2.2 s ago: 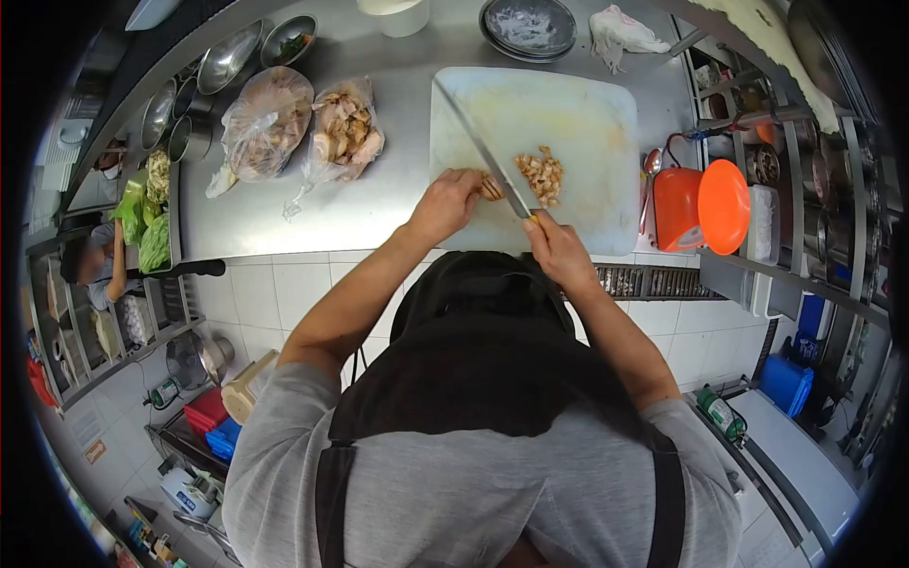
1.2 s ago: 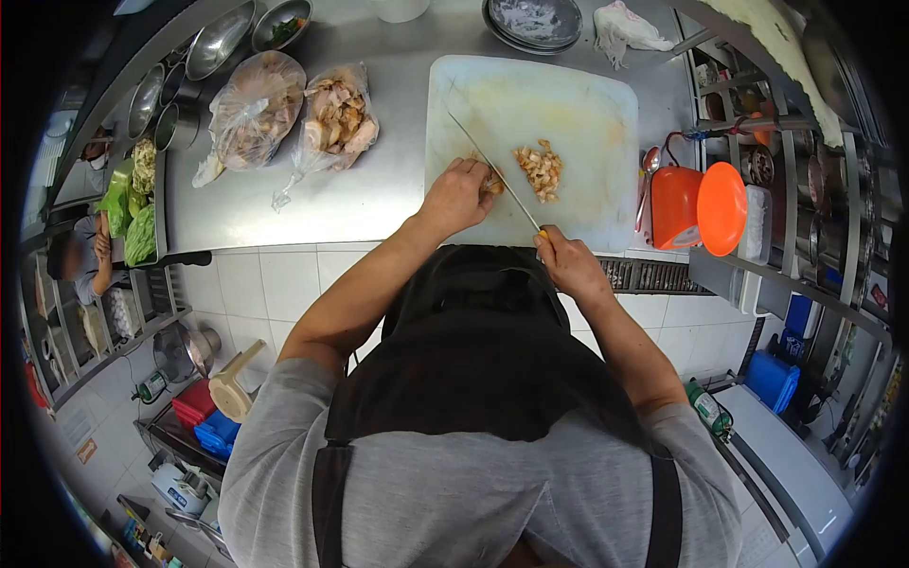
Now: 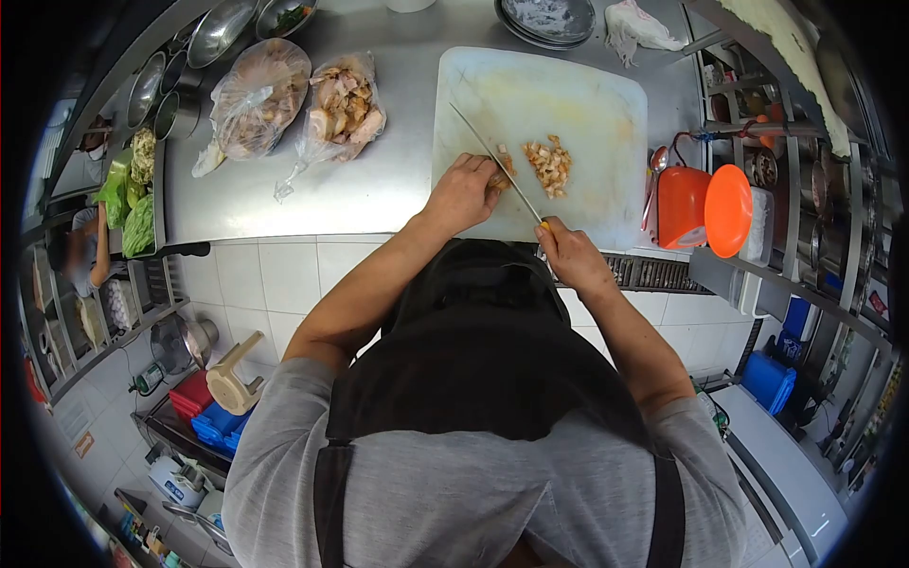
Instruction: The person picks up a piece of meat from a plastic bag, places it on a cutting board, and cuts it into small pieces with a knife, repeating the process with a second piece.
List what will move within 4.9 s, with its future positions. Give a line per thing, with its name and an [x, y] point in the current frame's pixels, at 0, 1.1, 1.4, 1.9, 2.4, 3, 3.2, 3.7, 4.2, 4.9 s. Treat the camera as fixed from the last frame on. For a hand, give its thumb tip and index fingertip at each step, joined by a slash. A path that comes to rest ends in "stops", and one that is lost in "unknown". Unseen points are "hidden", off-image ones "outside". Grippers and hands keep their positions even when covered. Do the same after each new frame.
long knife with yellow handle: [503, 169] [491, 163] [479, 158] [481, 163] [478, 156] [502, 158] [471, 187] [529, 155] [526, 150] [511, 175]
piece of cooked meat: [498, 172] [501, 170] [500, 168] [499, 169] [501, 169] [504, 172] [504, 172] [545, 161] hidden hidden
piece of cooked meat: hidden hidden hidden hidden hidden hidden hidden [318, 124] [467, 158] [489, 161]
left hand: [494, 190]/[494, 174] [489, 193]/[485, 178] [487, 188]/[484, 176] [477, 199]/[473, 183] [493, 198]/[485, 180] [440, 128]/[439, 107] [334, 106]/[323, 96] [317, 133]/[305, 116] [478, 169]/[467, 145] [480, 157]/[482, 151]
right hand: [539, 229]/[547, 232] [532, 225]/[538, 225] [514, 214]/[522, 213] [511, 217]/[520, 211] [508, 210]/[518, 211] [536, 226]/[540, 224] [512, 237]/[518, 236] [556, 210]/[556, 221] [552, 208]/[555, 212] [558, 237]/[560, 231]

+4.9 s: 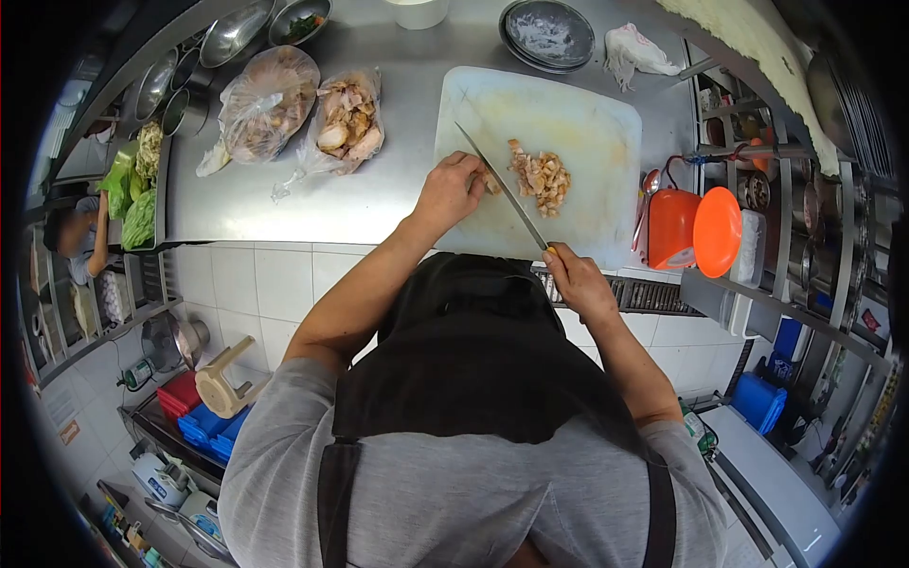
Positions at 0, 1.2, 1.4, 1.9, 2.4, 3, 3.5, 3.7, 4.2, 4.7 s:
long knife with yellow handle: [507, 193] [471, 156] [464, 148] [511, 144] [513, 188] [503, 197] [485, 175] [487, 175] [483, 182] [488, 189]
piece of cooked meat: [486, 179] [472, 165] [471, 157] [475, 154] [479, 186] [492, 202] stops
left hand: [478, 175]/[480, 169] [465, 165]/[464, 153] [462, 158]/[461, 146] [463, 157]/[470, 139] [481, 199]/[473, 176] [482, 206]/[486, 196] stops
right hand: [549, 254]/[552, 249] [502, 202]/[511, 207] [492, 186]/[503, 190] [534, 209]/[538, 208] [537, 247]/[539, 251] [538, 258]/[542, 259] [512, 230]/[521, 230] [517, 233]/[525, 233] [515, 237]/[523, 239] [520, 248]/[526, 248]

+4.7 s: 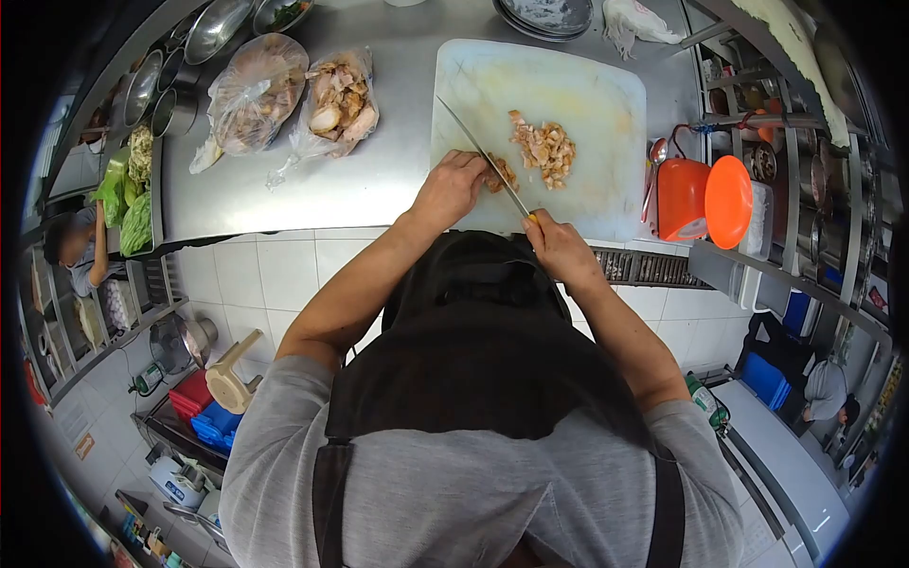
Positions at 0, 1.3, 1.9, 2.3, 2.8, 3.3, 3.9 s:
long knife with yellow handle: [490, 162] [485, 152] [544, 167] [540, 166] [534, 173] [533, 164] [533, 164]
piece of cooked meat: [498, 175] [499, 172] [498, 173] [501, 174] [506, 169] [501, 180] [510, 160]
left hand: [481, 177]/[484, 169] [473, 178]/[478, 169] [471, 141]/[475, 139] [488, 172]/[506, 165] [501, 189]/[503, 155] [488, 197]/[499, 169] [503, 178]/[502, 148]
right hand: [527, 221]/[533, 222] [518, 216]/[525, 212] [560, 236]/[561, 239] [559, 234]/[560, 240] [553, 239]/[558, 240] [552, 227]/[557, 228] [552, 225]/[557, 227]

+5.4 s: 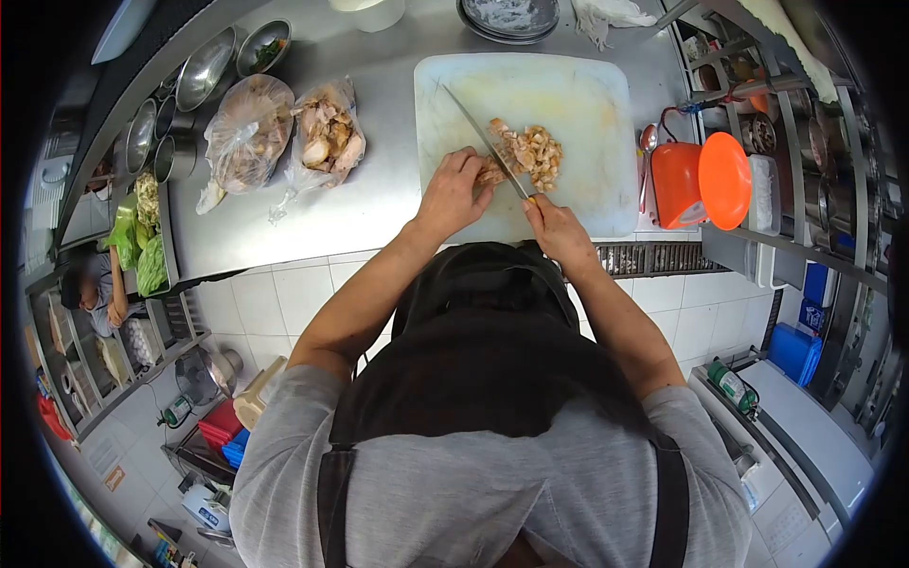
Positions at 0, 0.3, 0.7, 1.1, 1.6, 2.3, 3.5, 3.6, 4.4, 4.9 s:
long knife with yellow handle: [493, 152] [492, 164] [483, 148] [492, 167] [490, 161] [478, 159] [470, 158] [473, 194] [514, 151] [507, 153]
piece of cooked meat: [493, 170] [497, 168] [497, 164] [498, 175] [494, 175] [488, 179] [495, 172] [493, 168] [529, 150] hidden
piece of cooked meat: hidden hidden hidden hidden hidden hidden hidden hidden [293, 146] [485, 180]
left hand: [486, 186]/[486, 162] [484, 180]/[485, 167] [488, 181]/[488, 170] [482, 180]/[483, 168] [476, 181]/[475, 167] [468, 186]/[467, 170] [453, 192]/[451, 178] [420, 175]/[422, 161] [290, 142]/[285, 132] [478, 183]/[473, 168]
right hand: [526, 205]/[534, 206] [534, 222]/[543, 223] [517, 200]/[526, 203] [530, 223]/[540, 225] [532, 219]/[539, 217] [523, 213]/[531, 215] [511, 217]/[519, 217] [512, 229]/[519, 229] [548, 204]/[553, 209] [544, 210]/[549, 213]

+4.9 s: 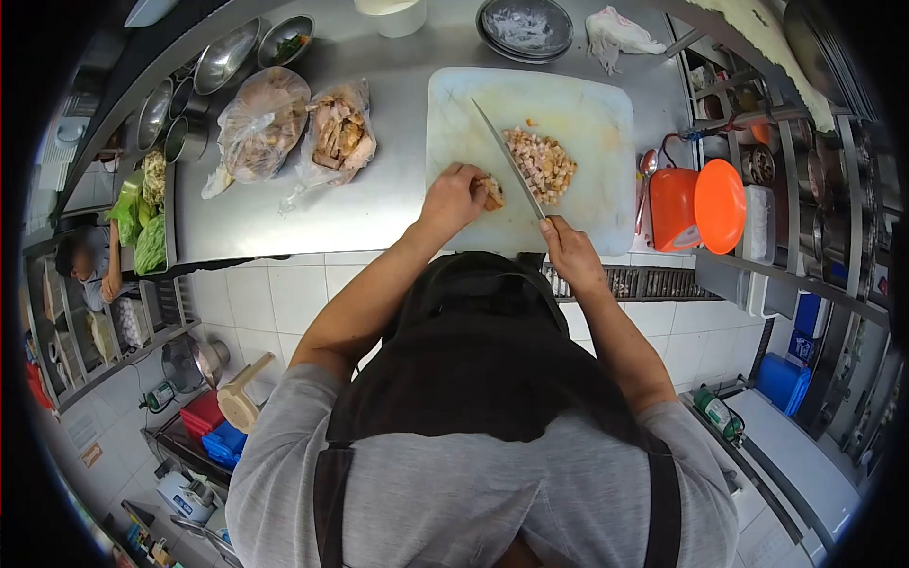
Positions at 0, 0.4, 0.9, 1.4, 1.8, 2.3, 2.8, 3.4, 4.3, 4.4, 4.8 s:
long knife with yellow handle: [513, 166] [495, 188] [488, 179] [470, 162] [477, 169] [494, 148] [491, 185] [494, 195] [478, 125] [483, 174] [476, 167]
piece of cooked meat: [489, 192] [487, 194] [484, 189] [477, 178] [485, 185] hidden hidden hidden [494, 184] stops
left hand: [482, 193]/[479, 179] [475, 188]/[475, 179] [471, 186]/[471, 178] [458, 169]/[459, 159] [472, 191]/[470, 177] [494, 192]/[482, 181] [494, 182]/[482, 174] [494, 185]/[486, 177] [403, 198]/[399, 187] [406, 195]/[403, 183] [482, 189]/[473, 176]
right hand: [544, 223]/[548, 227] [533, 239]/[540, 241] [525, 230]/[534, 232] [500, 206]/[508, 210] [510, 218]/[519, 221] [533, 205]/[533, 199] [520, 201]/[530, 204] [529, 210]/[538, 215] [528, 198]/[525, 195] [522, 208]/[528, 203] [515, 211]/[526, 207]

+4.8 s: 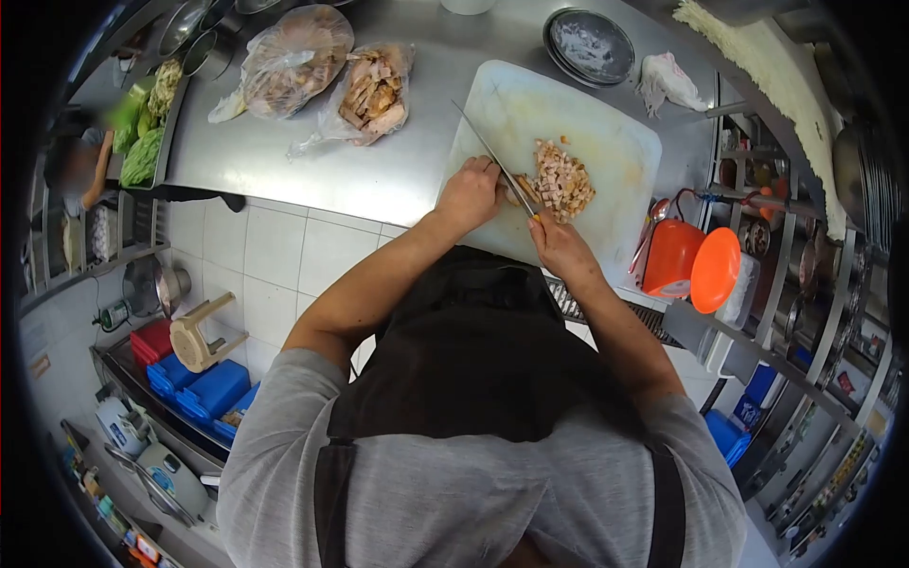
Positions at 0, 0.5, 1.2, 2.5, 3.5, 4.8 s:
long knife with yellow handle: [501, 168] [544, 170] [557, 194] [536, 190] [527, 169] [510, 160]
piece of cooked meat: [517, 190] [525, 191] [532, 207] [533, 196] [526, 196] [517, 186]
left hand: [501, 190]/[496, 175] [501, 188]/[509, 171] [512, 209]/[524, 190] [519, 203]/[526, 190] [514, 207]/[519, 192] [501, 193]/[503, 177]
right hand: [528, 222]/[538, 220] [556, 241]/[557, 238] [563, 261]/[564, 255] [553, 256]/[557, 255] [542, 231]/[547, 234] [528, 215]/[536, 217]

